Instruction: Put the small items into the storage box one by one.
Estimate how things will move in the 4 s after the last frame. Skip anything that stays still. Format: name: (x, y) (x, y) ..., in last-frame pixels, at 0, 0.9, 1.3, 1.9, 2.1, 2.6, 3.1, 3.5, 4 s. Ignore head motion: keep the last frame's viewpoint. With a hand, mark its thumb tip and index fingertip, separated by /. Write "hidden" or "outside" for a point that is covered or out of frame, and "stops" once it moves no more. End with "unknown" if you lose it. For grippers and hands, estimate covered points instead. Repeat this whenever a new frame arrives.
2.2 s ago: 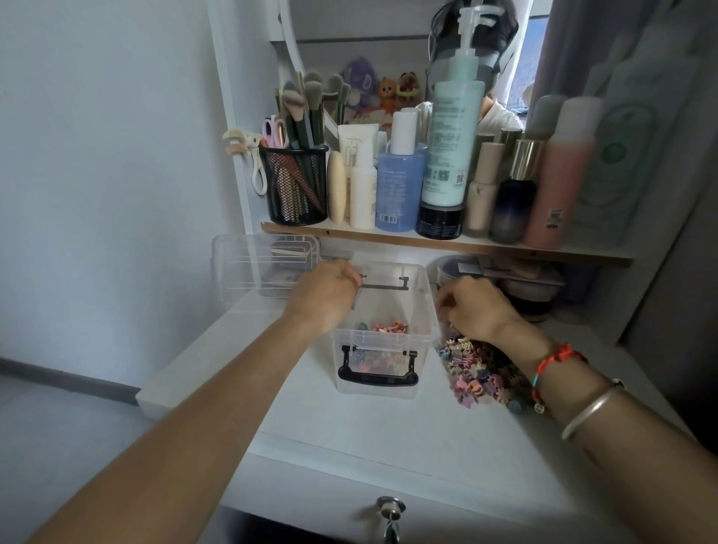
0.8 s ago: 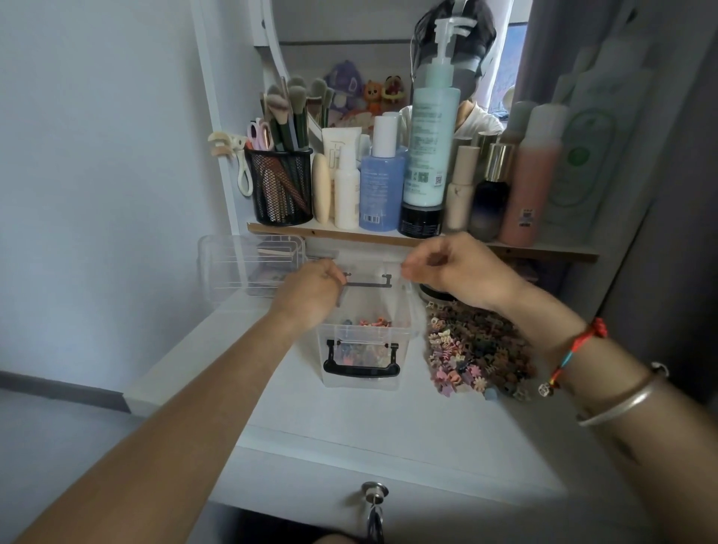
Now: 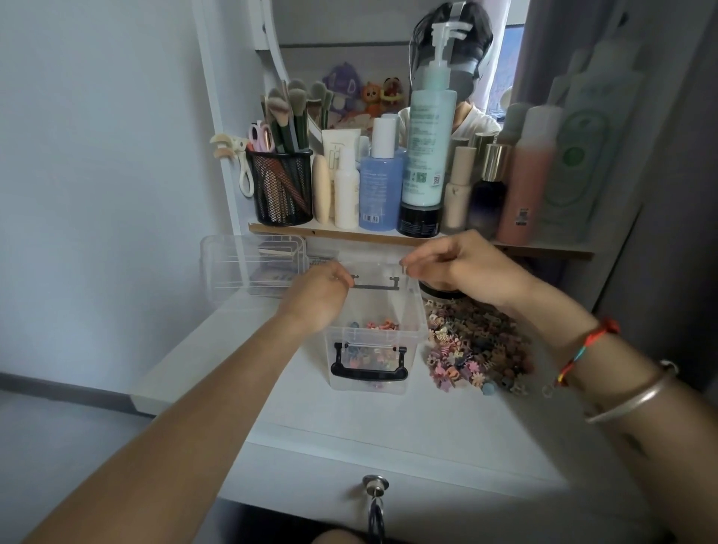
right hand: (402, 268)/(393, 259) (403, 264)/(405, 271) (432, 315)/(433, 317) (413, 261)/(415, 264) (425, 281)/(414, 285) (407, 263)/(403, 258) (432, 317)/(421, 319) (400, 248)/(391, 246) (428, 313)/(418, 315)

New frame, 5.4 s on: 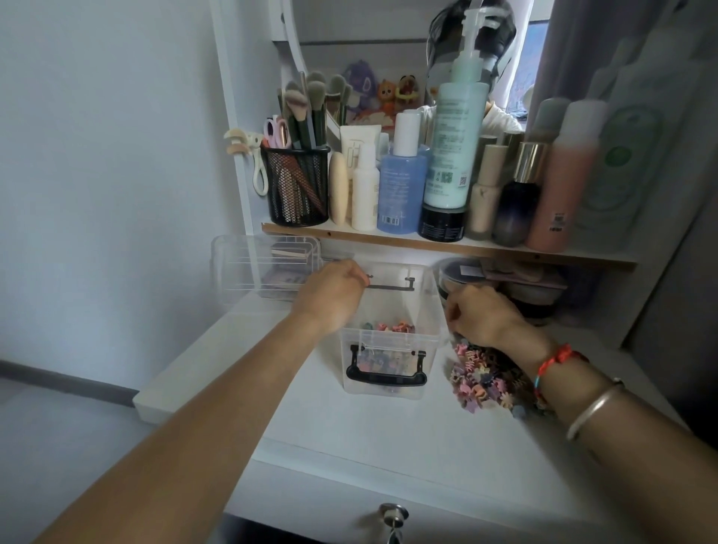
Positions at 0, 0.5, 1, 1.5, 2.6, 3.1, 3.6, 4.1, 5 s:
clear plastic storage box with black latches: (389, 332) (389, 331) (390, 331) (390, 331) (389, 330) (392, 330) (391, 330) (388, 343) (383, 349)
left hand: (351, 274)/(369, 281) (351, 275)/(372, 282) (351, 275)/(372, 282) (353, 276)/(372, 283) (353, 274)/(372, 282) (354, 278)/(374, 285) (355, 277)/(373, 284) (354, 284)/(372, 295) (353, 288)/(372, 292)
right hand: (456, 317)/(445, 319) (447, 284)/(434, 290) (457, 306)/(444, 306) (417, 259)/(419, 267) (467, 311)/(457, 312) (437, 270)/(433, 275) (443, 280)/(434, 284) (449, 360)/(441, 358) (448, 355)/(441, 354)

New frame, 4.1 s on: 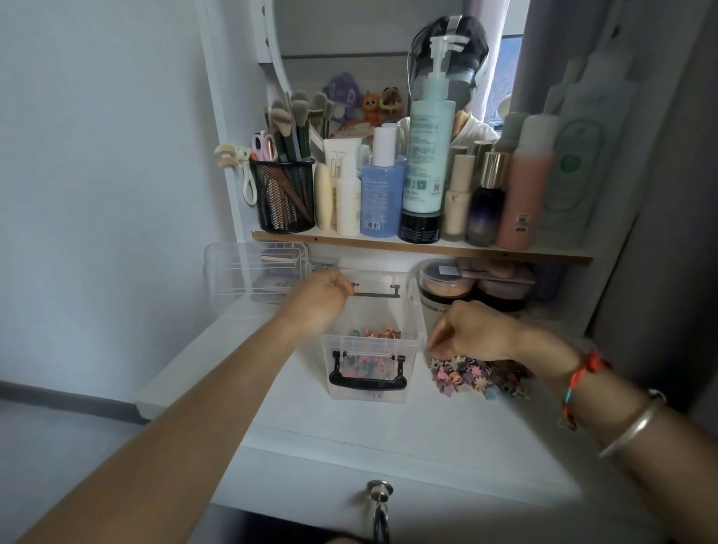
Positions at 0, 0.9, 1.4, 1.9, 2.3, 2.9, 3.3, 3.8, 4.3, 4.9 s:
right hand: (428, 352)/(421, 351) (427, 347)/(421, 347) (429, 375)/(431, 383) (431, 370)/(434, 380) (433, 366)/(434, 383) (434, 370)/(429, 362) (422, 297)/(417, 292) (447, 387)/(445, 384) (425, 324)/(427, 314) (447, 382)/(441, 381)

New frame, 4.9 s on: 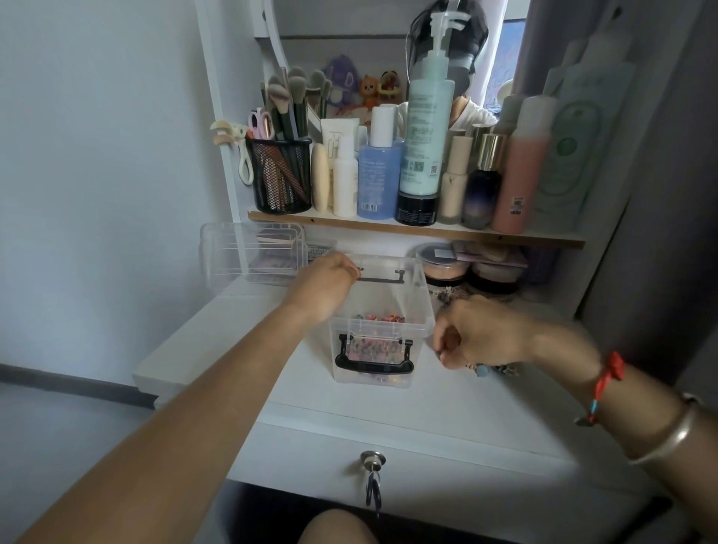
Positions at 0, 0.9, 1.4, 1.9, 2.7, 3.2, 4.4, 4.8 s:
right hand: (440, 359)/(434, 359) (422, 343)/(421, 350) (431, 339)/(427, 338) (414, 263)/(415, 259) (425, 263)/(419, 265) (420, 254)/(415, 250) (430, 270)/(423, 272) (426, 267)/(420, 266)

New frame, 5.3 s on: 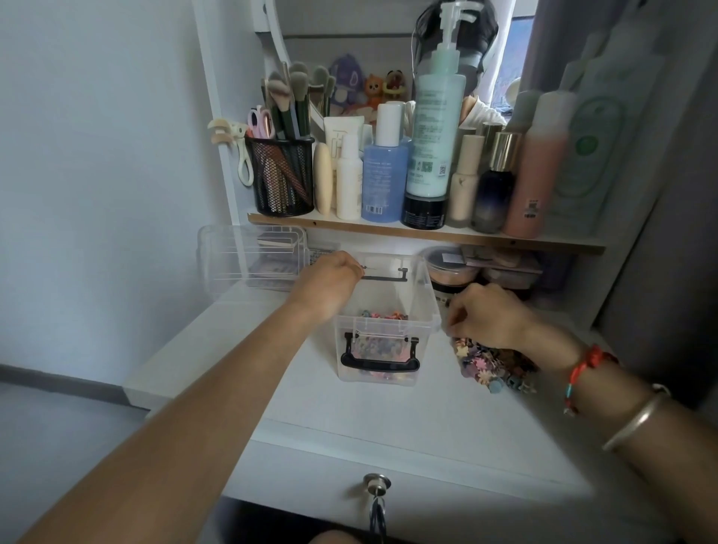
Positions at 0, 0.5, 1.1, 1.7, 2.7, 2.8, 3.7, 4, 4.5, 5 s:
clear plastic storage box with black latches: (383, 320) (383, 320) (361, 312) (373, 315) (386, 314) stops
left hand: (352, 269)/(367, 273) (355, 268)/(370, 271) (333, 263)/(349, 266) (346, 263)/(357, 270) (358, 261)/(372, 266) (357, 261)/(372, 267) (358, 260)/(369, 267) (360, 262)/(373, 268) stops
right hand: (452, 327)/(442, 331) (415, 255)/(418, 258) (410, 304)/(401, 302) (438, 302)/(426, 303) (451, 302)/(439, 314) (452, 300)/(439, 305) (447, 295)/(437, 303) (436, 258)/(428, 260) (429, 256)/(423, 260) (453, 307)/(439, 313)

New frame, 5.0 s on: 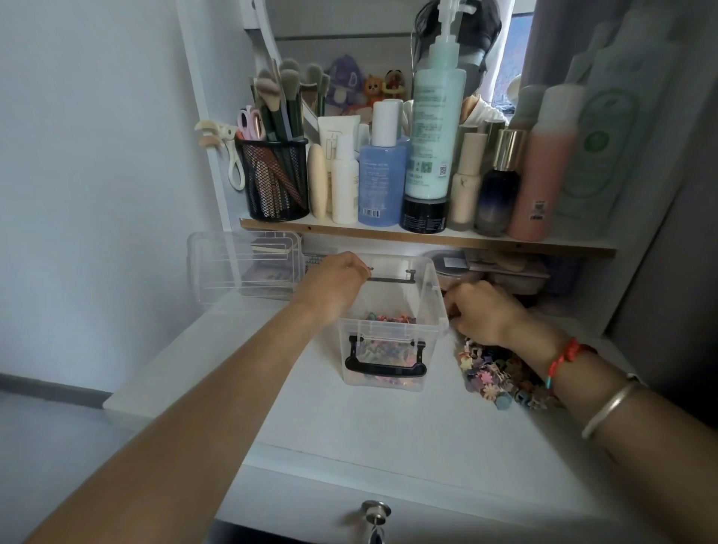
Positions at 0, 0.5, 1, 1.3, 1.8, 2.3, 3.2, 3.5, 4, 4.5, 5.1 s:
clear plastic storage box with black latches: (388, 323) (388, 323) (391, 322) (389, 322) (389, 322) (389, 323) (396, 332) (397, 336) stops
left hand: (359, 268)/(372, 277) (362, 269)/(375, 275) (364, 266)/(377, 276) (362, 266)/(377, 272) (362, 266)/(375, 274) (362, 269)/(375, 275) (368, 278)/(382, 285) (366, 280)/(383, 284) stops
right hand: (456, 314)/(441, 321) (447, 273)/(441, 285) (450, 316)/(439, 321) (437, 269)/(431, 266) (466, 310)/(453, 318) (453, 279)/(442, 281) (456, 337)/(453, 338) (461, 332)/(448, 336) (439, 250)/(436, 249) (453, 345)/(446, 345) (462, 331)/(458, 332)

